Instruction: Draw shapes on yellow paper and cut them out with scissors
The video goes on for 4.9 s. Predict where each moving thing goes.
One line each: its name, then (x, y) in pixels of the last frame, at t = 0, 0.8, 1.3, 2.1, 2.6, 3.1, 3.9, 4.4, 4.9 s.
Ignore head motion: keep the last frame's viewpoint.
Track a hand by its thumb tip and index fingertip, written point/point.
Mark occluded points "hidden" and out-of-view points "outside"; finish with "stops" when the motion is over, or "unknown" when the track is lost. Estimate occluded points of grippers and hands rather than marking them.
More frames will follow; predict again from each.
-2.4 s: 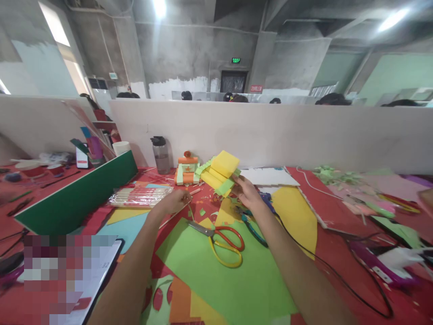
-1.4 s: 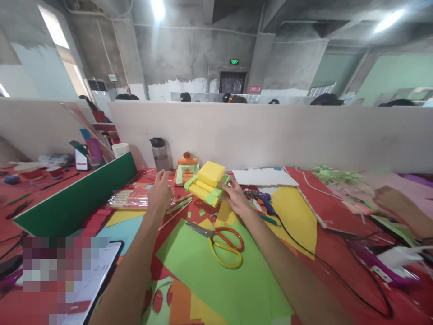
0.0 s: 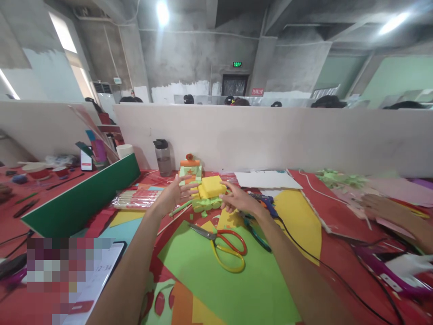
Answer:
scissors with red and yellow handles: (219, 243) (219, 243) (219, 243) (219, 243) (219, 243) (219, 243) (219, 243) (219, 243) (235, 261)
yellow paper sheet: (295, 215) (295, 215) (295, 215) (295, 215) (299, 201) (288, 207) (232, 198) (197, 192) (204, 232)
left hand: (181, 174)/(192, 177) (196, 185)/(215, 184) (190, 179)/(198, 181) (192, 191)/(196, 179) (197, 188)/(198, 181) (198, 190)/(200, 185) (211, 205)/(212, 180) (183, 180)/(183, 179) (183, 200)/(183, 198)
right hand: (218, 199)/(216, 184) (197, 203)/(199, 196) (207, 192)/(208, 191) (224, 195)/(222, 191) (284, 211)/(278, 202) (291, 202)/(284, 201) (245, 182)/(239, 175) (211, 221)/(213, 219) (206, 218)/(205, 210)

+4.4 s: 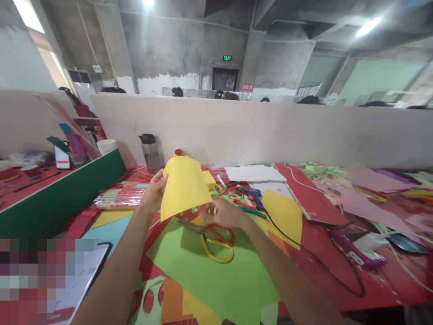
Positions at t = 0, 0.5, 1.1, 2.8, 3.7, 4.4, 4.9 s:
scissors with red and yellow handles: (209, 237) (224, 252) (274, 229) hidden (287, 232) stops
yellow paper sheet: (184, 187) (191, 227) (196, 253) (208, 245) (200, 246) (215, 226) (208, 244)
light green pen: hidden hidden hidden hidden hidden (173, 163) (219, 191)
left hand: (171, 176)/(171, 175) (171, 196)/(171, 194) (196, 216)/(194, 219) (193, 203)/(193, 207) unknown
right hand: (201, 216)/(203, 214) (195, 213)/(194, 205) (260, 214)/(245, 199) (219, 166)/(218, 165) (197, 278)/(183, 235) (210, 266)/(183, 257) (210, 189)/(204, 194)

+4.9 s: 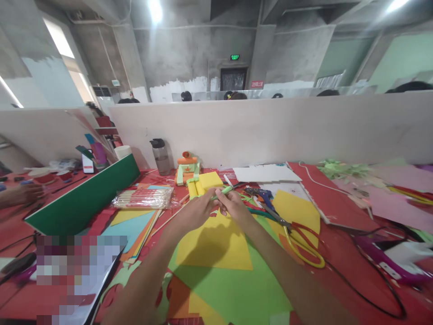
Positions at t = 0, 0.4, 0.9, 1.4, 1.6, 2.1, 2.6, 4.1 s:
yellow paper sheet: (214, 245) (215, 242) (215, 242) (215, 242) (215, 243) (214, 243) (214, 243) (225, 228)
light green pen: (224, 191) (243, 187) (240, 193) hidden hidden hidden (233, 209) (231, 196)
teal-handled pliers: (262, 214) (262, 214) (262, 214) (255, 224) (266, 217) (284, 215) (292, 214) (292, 214)
left hand: (215, 200)/(219, 197) (201, 210)/(200, 210) (201, 210)/(201, 213) (204, 211)/(206, 209) (205, 211)/(206, 214) (175, 199)/(174, 196) (191, 225)/(190, 218) (199, 218)/(193, 221)
right hand: (215, 190)/(210, 195) (234, 185)/(231, 186) (244, 215)/(236, 198) (243, 207)/(236, 201) (254, 201)/(250, 196) (280, 203)/(274, 198) (232, 222)/(228, 211) (221, 198)/(215, 196)

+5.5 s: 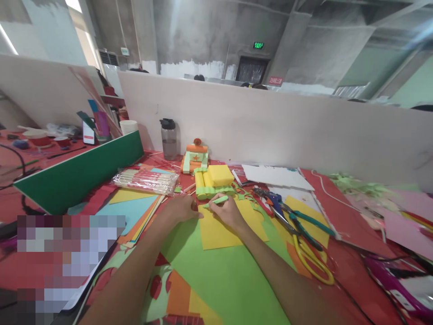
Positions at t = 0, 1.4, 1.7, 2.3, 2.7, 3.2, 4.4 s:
light green pen: (220, 200) (218, 201) (222, 201) (220, 200) (226, 198) (241, 191) (222, 200)
left hand: (202, 215)/(192, 212) (202, 215)/(192, 212) (201, 216)/(192, 212) (201, 215)/(192, 212) (199, 208)/(191, 207) (206, 197)/(209, 175) (216, 197)/(211, 203)
right hand: (209, 204)/(211, 206) (207, 205)/(210, 208) (211, 206)/(215, 208) (210, 204)/(212, 207) (214, 200)/(217, 203) (230, 189)/(229, 192) (220, 197)/(226, 199)

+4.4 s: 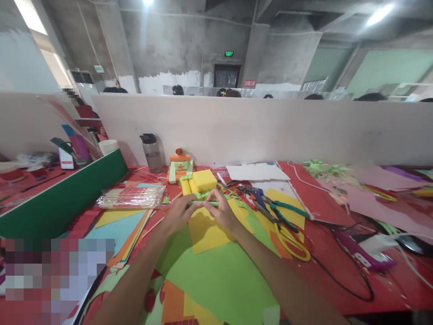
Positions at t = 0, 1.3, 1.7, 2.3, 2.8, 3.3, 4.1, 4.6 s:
scissors with red and yellow handles: (284, 235) (284, 235) (284, 235) (284, 235) (278, 229) (275, 221) (237, 208) (229, 206)
yellow paper sheet: (213, 229) (214, 231) (220, 225) (206, 196) (208, 197) (206, 193) (204, 182) (182, 169)
left hand: (200, 201)/(197, 208) (200, 220)/(203, 212) (197, 214)/(199, 213) (190, 196)/(191, 196) (191, 197)/(193, 196) (188, 196)/(191, 193) (188, 193)/(182, 190) (191, 191)/(189, 187)
right hand: (203, 202)/(209, 202) (204, 229)/(203, 209) (230, 199)/(230, 189) (254, 207)/(254, 204) (255, 207)/(256, 209) (253, 193)/(252, 196) (246, 168)/(237, 174) (223, 197)/(221, 200)

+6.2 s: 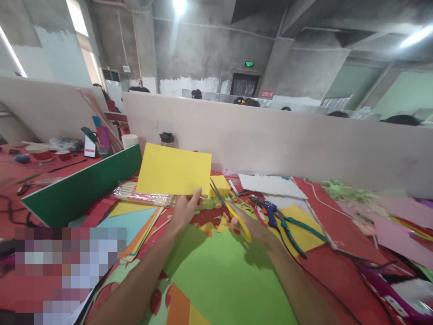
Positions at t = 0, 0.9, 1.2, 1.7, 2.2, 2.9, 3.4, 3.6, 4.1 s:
scissors with red and yellow handles: (232, 213) (226, 215) (226, 215) (224, 215) (223, 215) (223, 215) (226, 214) (225, 212) (222, 219)
yellow paper sheet: (175, 171) (179, 166) (179, 166) (178, 166) (182, 168) (181, 169) (184, 179) (190, 190) (189, 190)
left hand: (203, 189)/(206, 199) (204, 190)/(205, 205) (205, 190)/(204, 206) (205, 188)/(204, 206) (205, 190)/(205, 206) (205, 190)/(206, 206) (203, 190)/(205, 207) (206, 194)/(204, 212) (208, 194)/(211, 196)
right hand: (226, 217)/(215, 209) (217, 220)/(212, 213) (216, 218)/(212, 213) (214, 217)/(211, 213) (212, 218)/(211, 213) (212, 216)/(211, 213) (216, 214)/(213, 213) (218, 212)/(211, 211) (214, 213)/(206, 214)

